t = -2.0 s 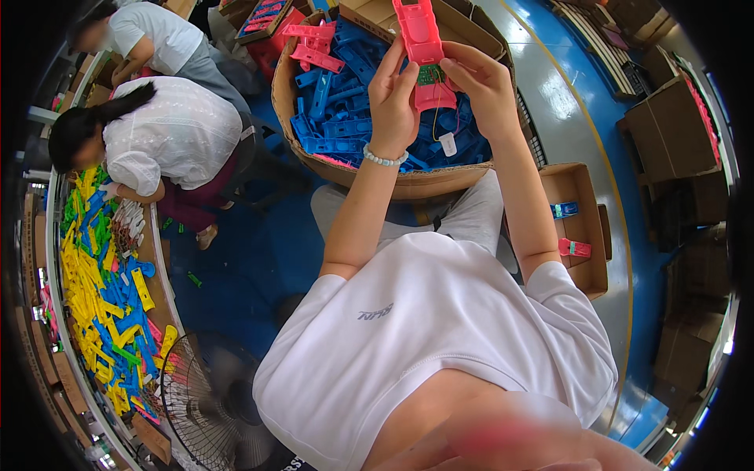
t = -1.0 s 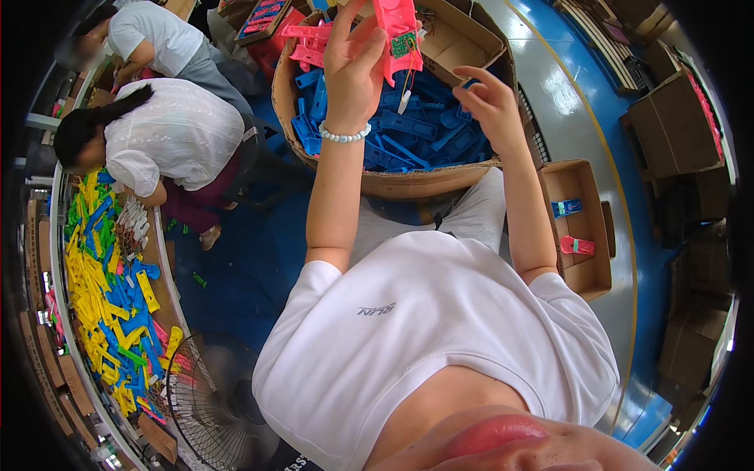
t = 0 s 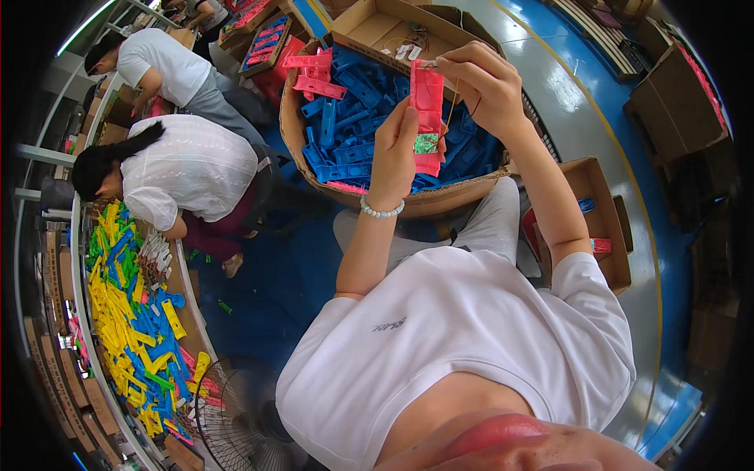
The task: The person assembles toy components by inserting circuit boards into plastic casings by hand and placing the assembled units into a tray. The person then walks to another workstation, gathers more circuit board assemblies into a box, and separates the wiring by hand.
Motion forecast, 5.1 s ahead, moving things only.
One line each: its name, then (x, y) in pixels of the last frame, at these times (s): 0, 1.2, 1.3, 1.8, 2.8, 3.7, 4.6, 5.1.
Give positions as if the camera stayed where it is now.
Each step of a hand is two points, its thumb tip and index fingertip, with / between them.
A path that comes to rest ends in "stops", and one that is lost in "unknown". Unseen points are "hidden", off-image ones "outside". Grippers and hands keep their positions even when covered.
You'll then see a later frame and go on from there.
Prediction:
pink casing with circuit board: (426, 115) (433, 108) (453, 116) (499, 159) (567, 175) stops
blue casing with circuit board: (584, 206) (584, 206) (584, 206) (584, 206) (580, 197) (569, 187) stops
pink casing with circuit board: (600, 246) (600, 246) (600, 246) (600, 246) (600, 246) (570, 199) hidden hidden
pink plastic casing: (320, 87) (320, 87) (320, 87) (320, 87) (320, 87) (320, 87) (327, 86) (315, 142)
left hand: (414, 106)/(433, 99) (414, 114)/(411, 102) (432, 122)/(425, 104) (494, 156)/(494, 143) (450, 184)/(452, 172) (439, 187)/(441, 176) (314, 94)/(318, 82) (314, 140)/(319, 136)
right hand: (442, 77)/(443, 66) (450, 113)/(431, 95) (460, 106)/(446, 92) (509, 153)/(510, 139) (575, 203)/(575, 205) (569, 196)/(577, 193) (556, 122)/(560, 114) (423, 34)/(427, 28)

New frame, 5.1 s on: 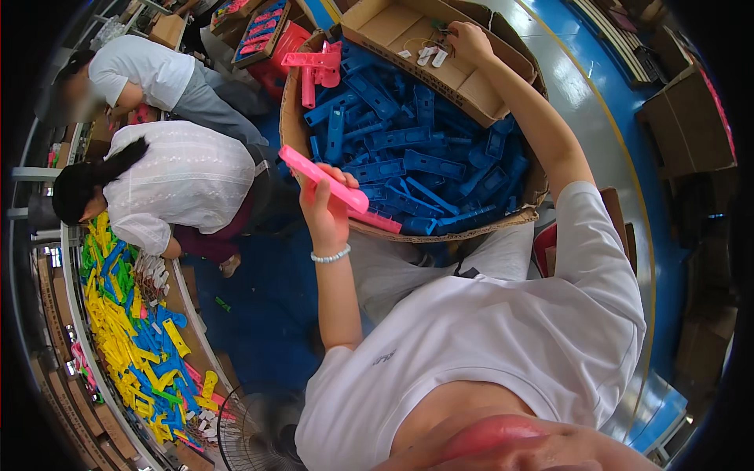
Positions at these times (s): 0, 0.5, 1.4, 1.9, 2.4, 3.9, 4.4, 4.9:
pink plastic casing: (324, 180) (350, 223) (400, 126) (401, 135) (406, 137) (444, 194) (450, 198) (444, 207)
green circuit board with wires: (443, 35) (448, 13) (448, 75) (455, 103) (422, 151) (441, 187) (445, 190) (441, 196)
left hand: (323, 177)/(328, 168) (355, 224)/(339, 192) (373, 112)/(400, 100) (378, 123)/(397, 101) (389, 140)/(378, 100) (415, 188)/(390, 141) stops
right hand: (446, 33)/(451, 27) (448, 9)/(450, 2) (458, 63)/(444, 53) (470, 104)/(459, 88) (438, 141)/(428, 129) (462, 174)/(455, 135) (466, 175)/(456, 137) (462, 185)/(456, 154)

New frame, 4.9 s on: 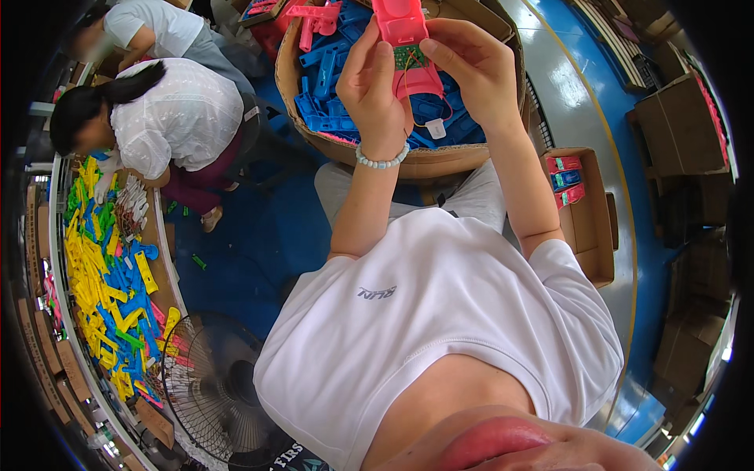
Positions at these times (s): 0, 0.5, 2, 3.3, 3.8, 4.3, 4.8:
pink plastic casing: (408, 42) (410, 41) (386, 6) (447, 72) (458, 70) (522, 92) (591, 222)
green circuit board with wires: (410, 57) (411, 59) (392, 19) (440, 102) (450, 103) (501, 118) (581, 221)
left hand: (385, 46)/(376, 18) (393, 52)/(380, 22) (389, 19)/outside (420, 59)/(453, 57) (444, 60)/(464, 62) (495, 98)/(488, 80) (498, 135)/(500, 122)
right hand: (426, 46)/(422, 28) (422, 51)/(418, 22) (408, 87)/(415, 49) (465, 42)/(461, 12) (457, 47)/(451, 37) (518, 89)/(519, 69) (602, 224)/(603, 226)

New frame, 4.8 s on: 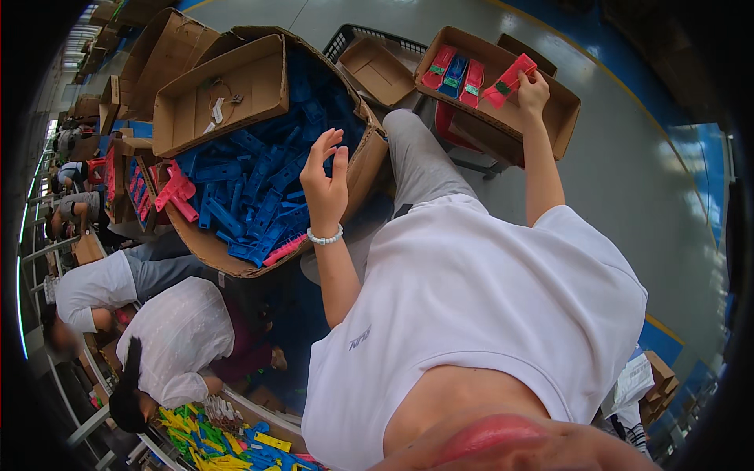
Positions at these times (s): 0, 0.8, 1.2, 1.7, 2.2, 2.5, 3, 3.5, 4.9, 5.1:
pink plastic casing: (509, 80) (491, 90) (470, 103) stops
green circuit board with wires: (502, 87) (499, 92) hidden hidden hidden hidden hidden hidden (439, 145) (439, 145)
blue plastic casing: hidden (227, 228) (213, 208) (224, 251) (224, 232) (217, 201) (174, 200) (182, 207) (208, 221) (210, 222)
green circuit board with wires: hidden hidden (246, 95) (242, 93) (225, 71) (215, 65) (215, 134) (223, 173) (239, 209) (240, 212)
left hand: (345, 147)/(337, 131) (241, 206)/(229, 201) (232, 204)/(216, 211) (237, 253)/(223, 252) (238, 222)/(205, 226) (221, 192)/(205, 179) (173, 205)/(154, 174) (177, 204)/(155, 187) (222, 227)/(187, 209) (218, 230)/(193, 212)
right hand: (519, 69)/(522, 69) (495, 70)/(498, 65) (417, 28)/(415, 23) (242, 95)/(232, 88) (225, 64)/(213, 70) (215, 54)/(202, 52) (217, 129)/(195, 135) (223, 156)/(212, 165) (237, 194)/(228, 187) (238, 201)/(228, 192)

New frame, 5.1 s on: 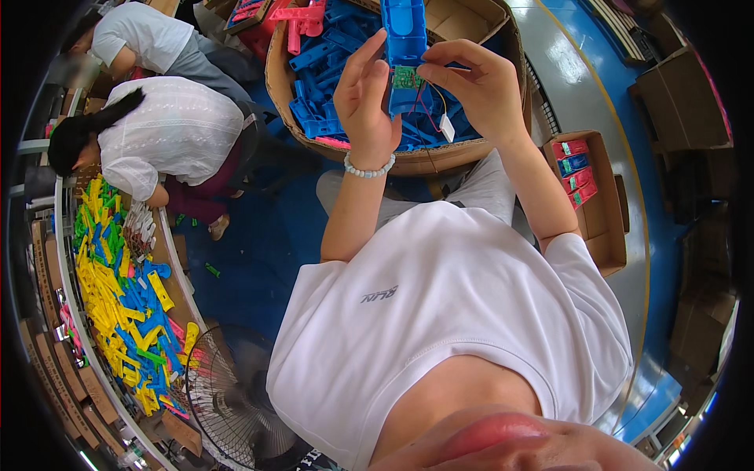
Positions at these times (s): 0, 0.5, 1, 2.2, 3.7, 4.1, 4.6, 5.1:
blue plastic casing: (408, 53) (409, 53) (416, 55) (408, 37) (431, 82) (441, 88) (447, 93) (431, 88)
green circuit board with wires: (408, 78) (412, 80) (421, 84) (413, 58) (438, 114) (443, 123) (445, 128) (434, 122)
left hand: (379, 67)/(377, 34) (389, 69)/(379, 39) (398, 72)/(386, 43) (392, 45)/(378, 6) (426, 84)/(416, 41) (428, 85)/(430, 48) (421, 88)/(435, 50) (421, 88)/(419, 51)
right hand: (427, 70)/(424, 56) (431, 69)/(428, 56) (436, 73)/(438, 59) (424, 115)/(417, 91) (462, 30)/(459, 14) (458, 29)/(453, 13) (459, 45)/(458, 28) (438, 57)/(428, 51)

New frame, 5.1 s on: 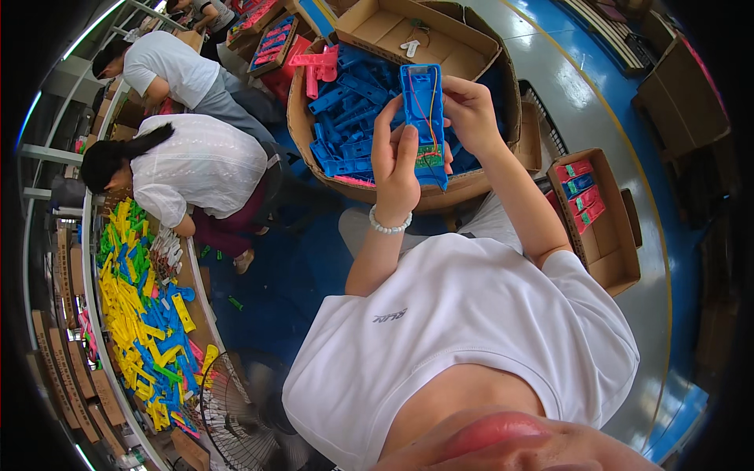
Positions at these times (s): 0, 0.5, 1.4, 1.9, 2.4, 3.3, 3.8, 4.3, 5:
blue plastic casing: (424, 125) (451, 129) (601, 249) (605, 240) (593, 223) stops
green circuit board with wires: (429, 155) (449, 157) (596, 251) (601, 243) (586, 224) hidden hidden hidden hidden
pink plastic casing: (312, 79) (312, 79) (312, 79) (312, 79) (311, 78) (381, 189) (374, 127) (367, 63) (358, 80)
green circuit board with wires: hidden hidden hidden hidden (427, 29) (428, 15) outside (416, 47) (407, 55)
left hand: (413, 126)/(411, 93) (435, 147)/(422, 114) (499, 177)/(507, 155) (354, 90)/(353, 84) (316, 91)/(307, 90) (367, 174)/(395, 162) (383, 116)/(372, 97) (408, 56)/(373, 35) (385, 59)/(352, 43)
right hand: (431, 96)/(421, 91) (446, 125)/(444, 105) (610, 245)/(612, 249) (618, 236)/(619, 238) (600, 118)/(600, 114) (435, 15)/(425, 6) outside (435, 41)/(426, 31) (422, 46)/(419, 42)

